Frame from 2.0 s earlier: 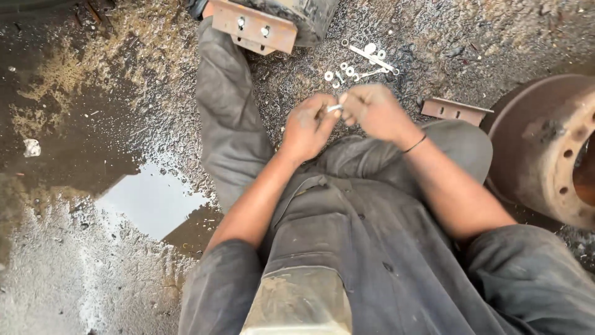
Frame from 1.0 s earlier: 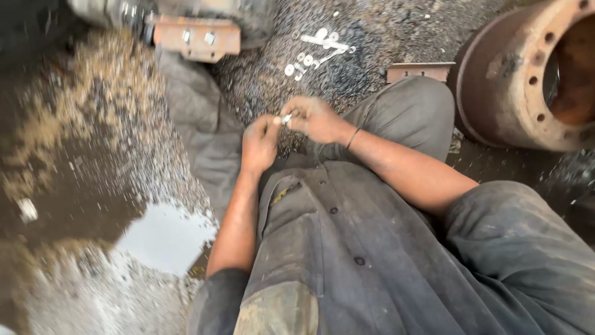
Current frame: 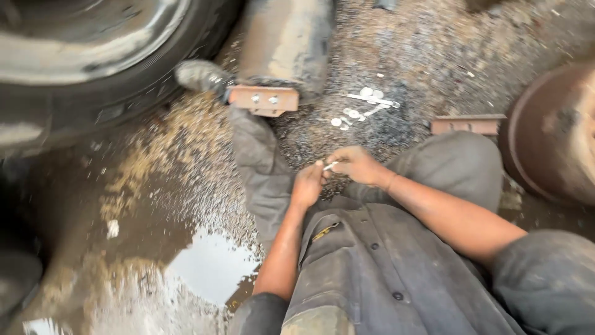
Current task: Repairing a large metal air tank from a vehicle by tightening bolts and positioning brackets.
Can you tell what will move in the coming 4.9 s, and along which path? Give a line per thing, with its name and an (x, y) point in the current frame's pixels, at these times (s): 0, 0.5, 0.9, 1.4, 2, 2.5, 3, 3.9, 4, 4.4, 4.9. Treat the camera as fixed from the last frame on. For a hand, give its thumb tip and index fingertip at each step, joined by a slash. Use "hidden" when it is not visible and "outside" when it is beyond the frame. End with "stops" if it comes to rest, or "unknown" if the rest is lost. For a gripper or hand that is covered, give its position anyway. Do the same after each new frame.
left hand: (319, 162)/(326, 176) (318, 159)/(325, 175) (321, 161)/(329, 165) (325, 164)/(330, 163) (322, 163)/(330, 163) (327, 167)/(332, 163) (325, 165)/(333, 161) (331, 166)/(330, 153) (331, 166)/(328, 152) (326, 164)/(329, 163) (328, 167)/(329, 170)
right hand: (332, 168)/(328, 165) (332, 166)/(328, 164) (334, 169)/(330, 165) (336, 168)/(332, 164) (335, 167)/(331, 164) (334, 167)/(331, 164) (335, 167)/(331, 164) (336, 157)/(331, 157) (334, 155)/(332, 161) (331, 162)/(329, 165) (332, 163)/(328, 162)

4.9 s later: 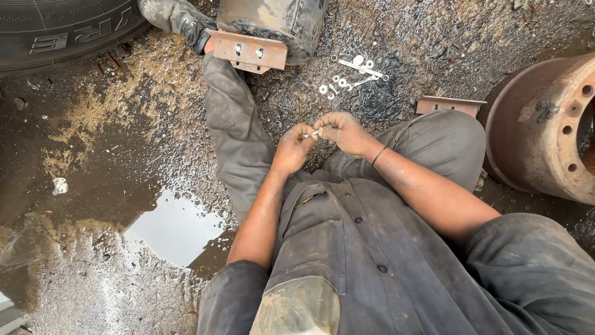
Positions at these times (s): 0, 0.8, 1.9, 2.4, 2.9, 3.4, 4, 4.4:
large metal air tank: (271, 19) (271, 19) (271, 19) (271, 19) (271, 19) outside outside outside
silver bolt: (312, 134) (315, 134) (312, 135) (320, 132) (295, 122) hidden hidden hidden
small silver nut: (320, 131) hidden (327, 127) (328, 126) (334, 117) hidden hidden hidden
left hand: (315, 135)/(315, 139) (314, 137)/(316, 138) (315, 137)/(315, 137) (314, 134)/(316, 141) (290, 122)/(299, 121) (242, 101)/(253, 106) (254, 95)/(261, 93) (206, 50)/(217, 50)
right hand: (318, 132)/(315, 130) (319, 134)/(315, 131) (320, 136)/(315, 132) (321, 135)/(316, 131) (331, 110)/(326, 111) outside outside outside

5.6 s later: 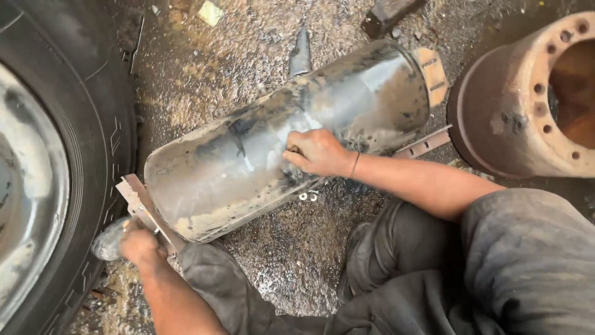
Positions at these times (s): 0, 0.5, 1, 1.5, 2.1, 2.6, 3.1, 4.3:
large metal air tank: (288, 141) (314, 126) (336, 123) (355, 104) (355, 99) (327, 110) (358, 140) (318, 153)
rusty slotted angle bracket: (424, 144) (424, 144) (424, 144) (424, 144) (424, 144) (424, 144) (424, 144) (433, 162)
left hand: (133, 222)/(141, 218) (201, 219)/(204, 216) (217, 172)/(215, 164) (339, 133)/(338, 134) (383, 206)/(388, 208) (373, 201)/(367, 201) (387, 195)/(390, 195) (361, 219)/(366, 223)
right hand: (287, 151)/(294, 145) (465, 47)/(479, 60) (499, 112)/(488, 132) (500, 159)/(486, 183) (486, 179)/(480, 194) (466, 188)/(466, 197) (430, 185)/(434, 192) (426, 169)/(429, 172)

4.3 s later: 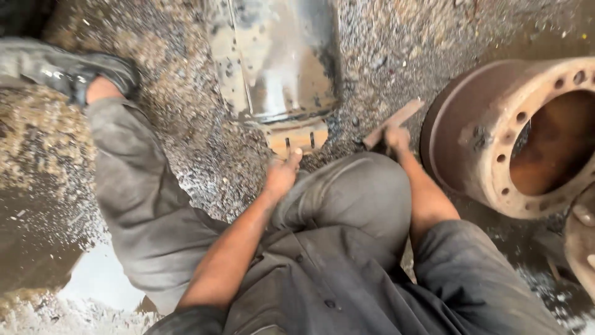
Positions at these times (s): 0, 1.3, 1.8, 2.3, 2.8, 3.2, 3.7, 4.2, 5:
large metal air tank: (277, 54) (295, 138) stops
rusty slotted angle bracket: (393, 123) (319, 202) (315, 205) (303, 219) (293, 180) (302, 169) (305, 172) stops
silver bolt: hidden (283, 195) (272, 194) (285, 202) hidden hidden hidden (289, 178) (287, 174)
small silver nut: hidden (334, 202) hidden hidden hidden hidden (334, 171) stops
left hand: (300, 149)/(305, 155) (287, 205)/(296, 184) (283, 198)/(285, 182) (287, 186)/(292, 191) (280, 169)/(284, 169) (288, 159)/(293, 162) (294, 165)/(299, 167) (296, 165)/(297, 164) (290, 163)/(291, 161)
right hand: (384, 128)/(385, 132) (328, 178)/(329, 186) (322, 187)/(314, 191) (313, 185)/(293, 190) (344, 165)/(340, 168) (328, 160)/(330, 163) (346, 146)/(336, 158) (350, 148)/(338, 156) (345, 148)/(334, 158)

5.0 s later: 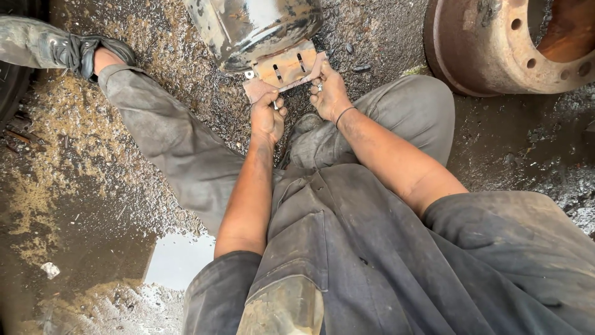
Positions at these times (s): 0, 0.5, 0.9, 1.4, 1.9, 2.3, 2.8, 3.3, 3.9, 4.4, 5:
rusty slotted angle bracket: (286, 81) (280, 83) (277, 84) (275, 83) (274, 83) (281, 99) (291, 97) (287, 76) (287, 67) (288, 71) (288, 75)
silver bolt: (275, 105) (275, 104) (275, 103) (274, 102) (273, 102) (278, 110) (285, 120) hidden hidden (263, 111) hidden
left hand: (274, 92)/(274, 90) (275, 87)/(274, 87) (273, 82)/(274, 85) (273, 81)/(274, 82) (268, 79)/(272, 79) (271, 100)/(269, 97) (280, 97)/(289, 100) (267, 96)/(270, 105) (262, 92)/(270, 95) (247, 84)/(269, 106) (253, 91)/(271, 110)
right hand: (325, 60)/(317, 74) (318, 63)/(310, 74) (316, 63)/(308, 76) (314, 64)/(306, 75) (314, 58)/(303, 72) (312, 78)/(298, 83) (327, 72)/(313, 81) (318, 38)/(321, 64) (334, 32)/(335, 51) (332, 55)/(335, 68) (331, 57)/(344, 63)

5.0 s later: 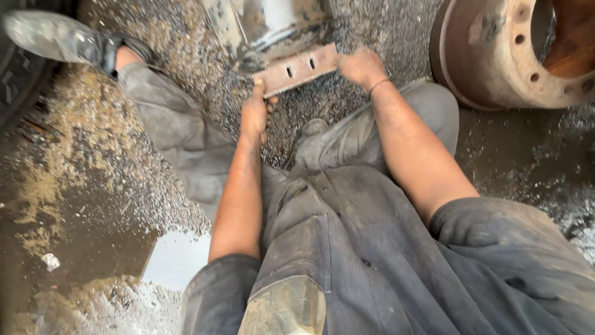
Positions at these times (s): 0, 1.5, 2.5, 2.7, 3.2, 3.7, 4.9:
rusty slotted angle bracket: (295, 70) (296, 71) (297, 66) (304, 65) (306, 63) (305, 64) (301, 54)
left hand: (259, 82)/(275, 102) (321, 109)/(321, 109) (265, 71)/(278, 76) (269, 72)/(280, 78) (269, 73)/(280, 84) (267, 73)/(279, 84) (277, 107)/(279, 97)
right hand: (337, 56)/(349, 63) (280, 49)/(290, 39) (319, 25)/(326, 26) (348, 55)/(354, 53) (333, 63)/(346, 64) (331, 62)/(345, 58) (305, 114)/(300, 114)

